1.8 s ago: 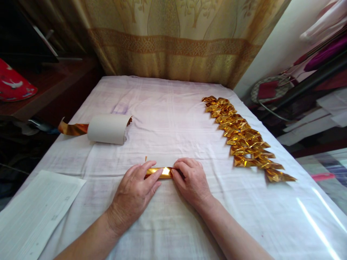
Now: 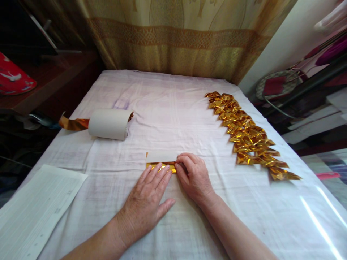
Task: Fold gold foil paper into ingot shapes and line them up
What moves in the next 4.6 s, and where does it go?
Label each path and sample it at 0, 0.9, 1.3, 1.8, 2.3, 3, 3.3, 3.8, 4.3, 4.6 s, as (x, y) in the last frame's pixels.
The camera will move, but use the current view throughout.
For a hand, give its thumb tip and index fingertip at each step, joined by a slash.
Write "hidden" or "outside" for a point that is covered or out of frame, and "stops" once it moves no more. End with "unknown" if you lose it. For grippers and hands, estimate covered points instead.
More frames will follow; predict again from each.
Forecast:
small gold foil sheet with white backing: (162, 162) (163, 161) (163, 162) (162, 163) (159, 163) (165, 172) (169, 187) (170, 177) (171, 175) (172, 172)
left hand: (171, 197)/(172, 172) (170, 197)/(173, 174) (161, 200)/(165, 175) (146, 199)/(150, 175) (146, 193)/(150, 174) (159, 205)/(162, 191) (165, 207)/(170, 197) (167, 196)/(164, 194) (164, 194)/(163, 192) (165, 191)/(162, 192)
right hand: (178, 164)/(175, 165) (178, 169)/(174, 164) (179, 170)/(174, 164) (179, 169)/(173, 164) (158, 188)/(152, 168) (174, 190)/(175, 168) (174, 199)/(166, 184) (170, 193)/(165, 186) (172, 193)/(171, 194) (171, 185)/(173, 189)

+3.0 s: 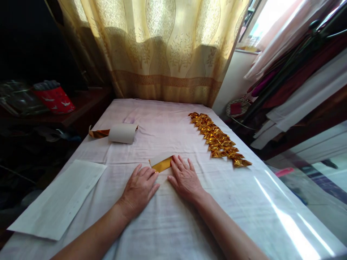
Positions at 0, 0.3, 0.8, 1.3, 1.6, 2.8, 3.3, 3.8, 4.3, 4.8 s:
small gold foil sheet with white backing: (162, 162) (165, 172) (166, 165) stops
left hand: (158, 183)/(160, 175) (162, 184)/(166, 179) (164, 176)/(161, 177) (161, 175)/(161, 176) (162, 174)/(160, 177) (160, 172)/(158, 173) (161, 172)/(158, 173) (158, 173)/(158, 172) (162, 172)/(161, 169) (163, 172)/(164, 171)
right hand: (169, 176)/(169, 162) (168, 181)/(163, 171) (165, 176)/(162, 171) (167, 175)/(166, 177) (166, 172)/(168, 175) (166, 169)/(169, 171) (166, 169)/(168, 170) (170, 170)/(169, 172) (170, 170)/(168, 171) (174, 169)/(166, 165)

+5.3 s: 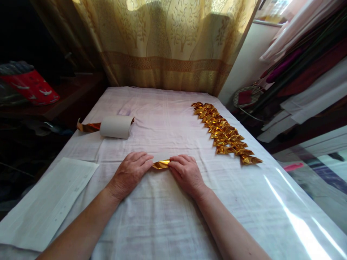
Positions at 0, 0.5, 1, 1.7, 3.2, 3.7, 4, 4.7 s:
left hand: (148, 165)/(154, 165) (154, 173)/(156, 169) (154, 175)/(161, 172) (156, 177)/(163, 173) (153, 181)/(162, 175) (150, 182)/(160, 177) (156, 177)/(158, 177) (162, 174)/(157, 175)
right hand: (170, 166)/(167, 166) (167, 175)/(163, 175) (169, 174)/(166, 172) (168, 182)/(165, 168) (174, 194)/(168, 181) (173, 185)/(167, 178) (168, 179)/(163, 171) (168, 174)/(164, 170)

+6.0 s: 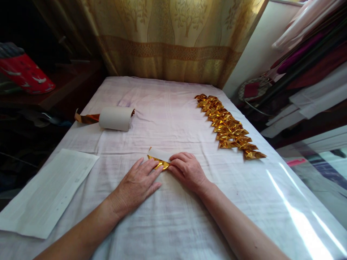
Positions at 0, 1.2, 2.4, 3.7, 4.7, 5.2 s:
small gold foil sheet with white backing: (162, 160) (160, 159) (161, 163) (161, 167) (162, 161) (159, 163)
left hand: (160, 182)/(164, 167) (161, 181)/(164, 168) (153, 172)/(161, 168) (154, 168)/(153, 168) (154, 164)/(155, 163) (153, 164)/(153, 164)
right hand: (168, 167)/(169, 167) (167, 161)/(171, 163) (168, 169)/(163, 164) (169, 166)/(166, 165) (171, 158)/(168, 160) (160, 175)/(160, 156)

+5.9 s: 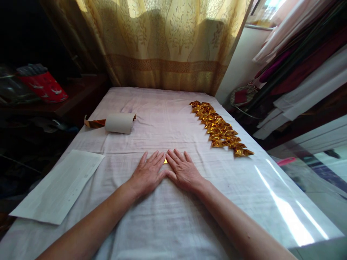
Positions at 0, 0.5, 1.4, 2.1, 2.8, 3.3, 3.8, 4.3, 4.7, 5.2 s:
left hand: (166, 171)/(166, 158) (153, 173)/(155, 162) (157, 162)/(160, 164) (154, 164)/(158, 165) (156, 168)/(158, 169) (156, 170)/(157, 172) (159, 169)/(157, 172) (159, 169)/(155, 173) (158, 170)/(156, 172) (153, 172)/(156, 173)
right hand: (164, 172)/(164, 155) (164, 172)/(165, 155) (170, 165)/(166, 166) (170, 166)/(163, 164) (163, 169)/(162, 170) (159, 167)/(160, 166) (161, 166)/(160, 166) (163, 163)/(162, 164) (161, 165)/(161, 165) (172, 156)/(169, 149)

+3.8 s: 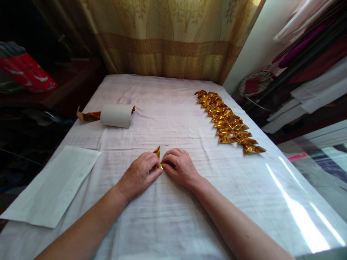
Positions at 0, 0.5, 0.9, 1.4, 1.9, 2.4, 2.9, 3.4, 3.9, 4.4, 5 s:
left hand: (161, 168)/(159, 171) (161, 168)/(157, 172) (159, 169)/(158, 171) (155, 171)/(157, 172) (151, 163)/(155, 165) (151, 164)/(154, 163) (153, 165)/(154, 162) (152, 164)/(153, 159) (153, 166)/(160, 163) (155, 169)/(165, 160) (157, 171)/(165, 164)
right hand: (163, 164)/(162, 164) (165, 160)/(164, 162) (163, 163)/(163, 163) (175, 153)/(172, 145) (177, 158)/(170, 153) (177, 160)/(166, 151) (178, 158)/(169, 147) (173, 160)/(164, 152) (165, 166)/(162, 164) (165, 160)/(164, 161) (165, 159)/(165, 159)

